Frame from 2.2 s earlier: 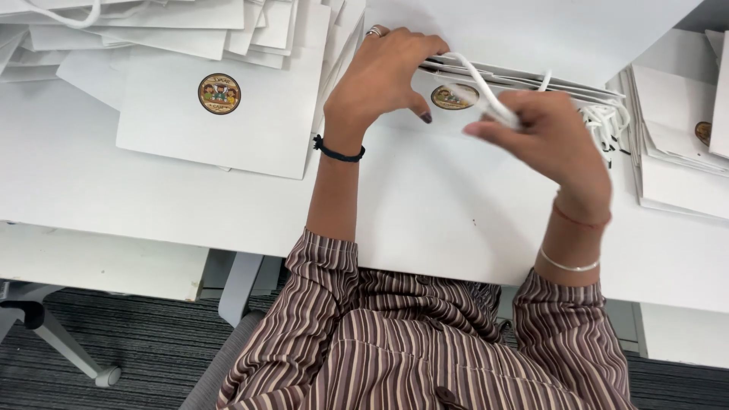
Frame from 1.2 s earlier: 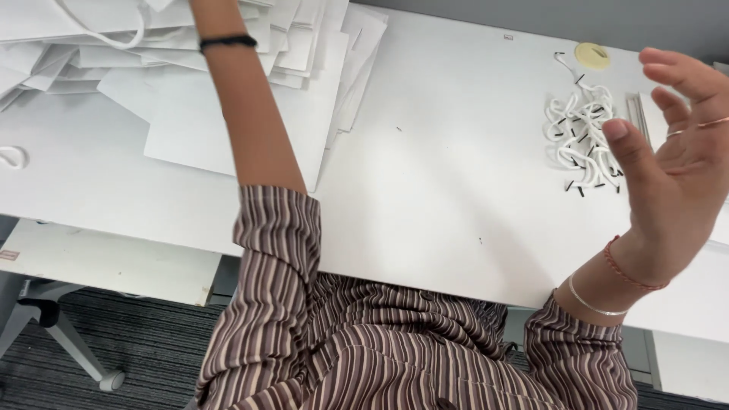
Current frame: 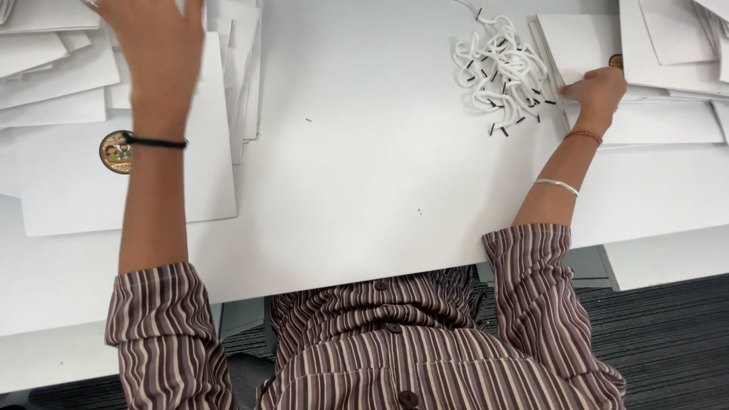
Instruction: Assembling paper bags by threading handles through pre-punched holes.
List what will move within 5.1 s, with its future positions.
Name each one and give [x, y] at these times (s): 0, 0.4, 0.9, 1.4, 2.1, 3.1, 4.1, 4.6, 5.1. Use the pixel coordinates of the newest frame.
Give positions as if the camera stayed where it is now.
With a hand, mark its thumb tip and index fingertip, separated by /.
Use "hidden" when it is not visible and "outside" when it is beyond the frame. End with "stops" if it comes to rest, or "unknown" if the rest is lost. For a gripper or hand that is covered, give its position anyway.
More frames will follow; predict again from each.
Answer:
white paper bag with round logo: hidden hidden hidden hidden outside outside [438, 106] [391, 150] [393, 150]
right hand: [558, 88]/[584, 81] [580, 83]/[588, 70] [721, 106]/outside outside [721, 74]/[709, 50] outside [465, 96]/[458, 95] [441, 121]/[438, 101] [523, 100]/[517, 90]

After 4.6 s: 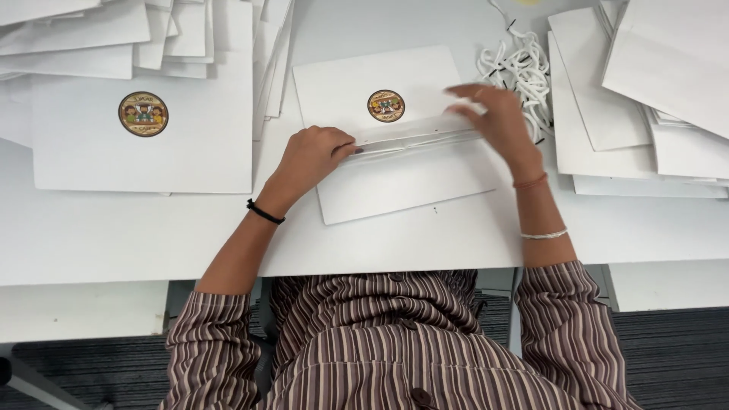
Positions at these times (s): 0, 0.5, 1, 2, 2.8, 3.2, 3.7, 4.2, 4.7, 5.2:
white paper bag with round logo: [396, 137] [398, 138] [399, 149] [405, 151] [408, 152] [405, 154] [407, 155] [408, 156] [419, 152] [414, 147]
white rope handle with black tips: hidden [523, 104] [479, 111] [443, 131] [445, 130] [426, 124] [437, 109] [487, 109] [476, 130] [456, 144]
left hand: [354, 146]/[350, 145] [359, 146]/[359, 145] [374, 161]/[375, 161] [375, 156]/[378, 153] [369, 153]/[379, 146] [376, 154]/[380, 143] [374, 153]/[378, 151] [363, 148]/[370, 146] [416, 158]/[416, 153] [431, 158]/[430, 159]
right hand: [450, 114]/[450, 93] [537, 103]/[532, 92] [452, 101]/[455, 94] [393, 159]/[383, 152] [391, 163]/[382, 155] [411, 133]/[405, 126] [449, 104]/[446, 107] [596, 86]/[589, 71] [502, 108]/[493, 100] [462, 147]/[455, 140]

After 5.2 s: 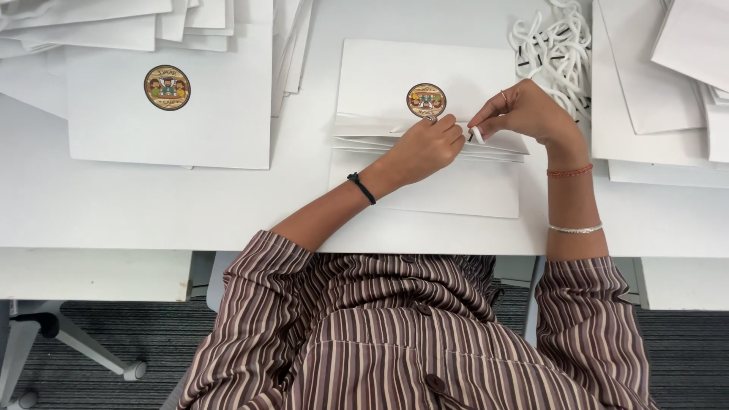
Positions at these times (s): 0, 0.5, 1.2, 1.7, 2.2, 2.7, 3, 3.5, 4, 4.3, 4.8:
white paper bag with round logo: [427, 131] [424, 131] [407, 129] [400, 128] [404, 128] [410, 128] [403, 120] [408, 118] [407, 120] [408, 109] [398, 91]
white rope handle with black tips: [476, 128] [466, 128] [422, 124] [420, 117] [436, 123] [453, 65] [407, 108] [420, 114] [370, 100] stops
white rope handle with black tips: hidden hidden hidden hidden hidden hidden hidden [553, 107] [547, 92] [548, 91] [510, 104]
left hand: [449, 143]/[447, 144] [448, 134]/[458, 129] [431, 122]/[445, 114] [431, 108]/[436, 99] [439, 116]/[435, 118] [432, 122]/[441, 124] [421, 110]/[437, 107] [410, 123]/[420, 127] [390, 151]/[404, 137] [375, 131]/[397, 114] [343, 95]/[352, 90]
right hand: [483, 131]/[476, 123] [481, 128]/[476, 123] [453, 119]/[457, 120] [456, 113]/[457, 106] [453, 107]/[455, 116] [494, 64]/[487, 74] [514, 84]/[526, 67] [547, 123]/[547, 118] [565, 59]/[557, 55] [552, 57]/[559, 43] [499, 67]/[515, 67]

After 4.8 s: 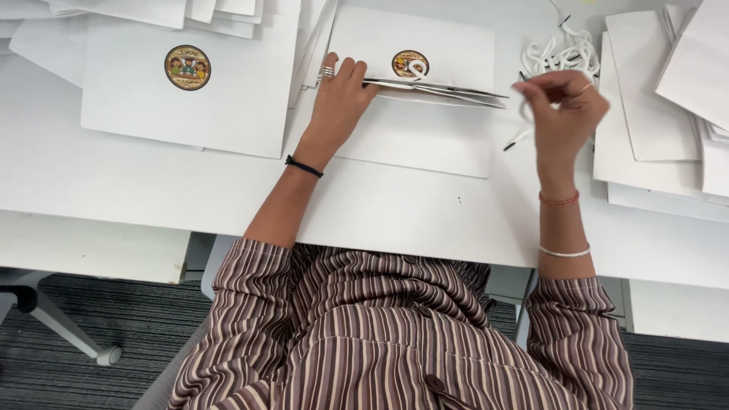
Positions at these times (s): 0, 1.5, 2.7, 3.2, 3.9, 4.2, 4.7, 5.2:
white paper bag with round logo: [416, 93] [439, 122] [440, 123] [442, 121] [441, 118] [436, 115] stops
white rope handle with black tips: [526, 117] [486, 140] [497, 152] [498, 146] [445, 155] [473, 128] [509, 97] [525, 94]
left hand: [360, 91]/[370, 87] [407, 136]/[412, 116] [405, 128]/[402, 133] [410, 128]/[400, 134] [408, 122]/[400, 122] [407, 124]/[399, 120] [401, 117]/[392, 112] [398, 118]/[388, 114]
right hand: [519, 81]/[535, 82] [411, 129]/[417, 111] [426, 133]/[426, 128] [433, 127]/[438, 128] [414, 168]/[420, 171] [491, 140]/[503, 148] [617, 96]/[612, 85] [656, 89]/[648, 79]

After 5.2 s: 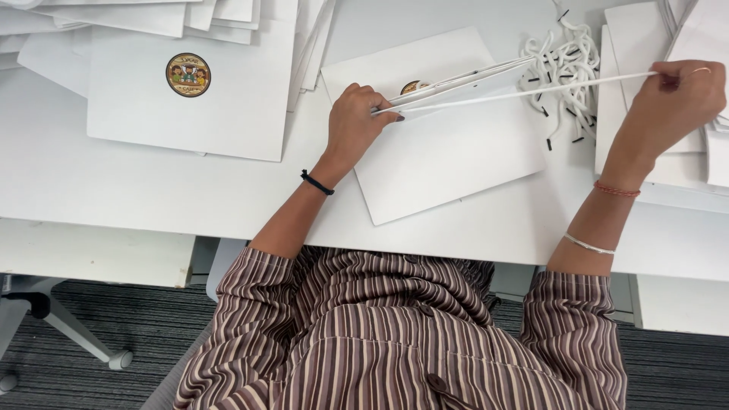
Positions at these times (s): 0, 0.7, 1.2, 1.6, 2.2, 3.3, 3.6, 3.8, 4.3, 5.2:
white rope handle with black tips: [526, 92] [453, 139] [449, 141] [448, 142] [447, 143] [452, 153] [452, 153] [452, 153] [437, 149] [457, 74]
left hand: [399, 118]/[388, 115] [397, 119]/[390, 116] [395, 119]/[389, 118] [398, 121]/[388, 119] [398, 124]/[391, 119] [397, 126]/[391, 122] [399, 126]/[393, 122] [399, 128]/[393, 123] [399, 123]/[392, 121] [405, 138]/[395, 135]
right hand: [659, 85]/[650, 75] [493, 101]/[488, 91] [487, 97]/[483, 92] [488, 98]/[482, 94] [470, 101]/[480, 95] [491, 120]/[483, 105] [484, 105]/[480, 100] [492, 100]/[494, 91] [431, 163]/[428, 139] [460, 77]/[455, 68]

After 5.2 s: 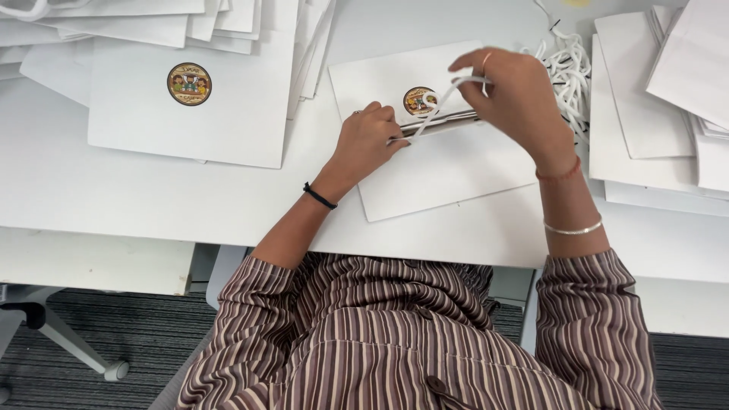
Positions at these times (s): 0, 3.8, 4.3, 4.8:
white paper bag with round logo: [693, 66] outside hidden hidden
right hand: [459, 87]/[453, 78] [663, 113]/[694, 75] unknown

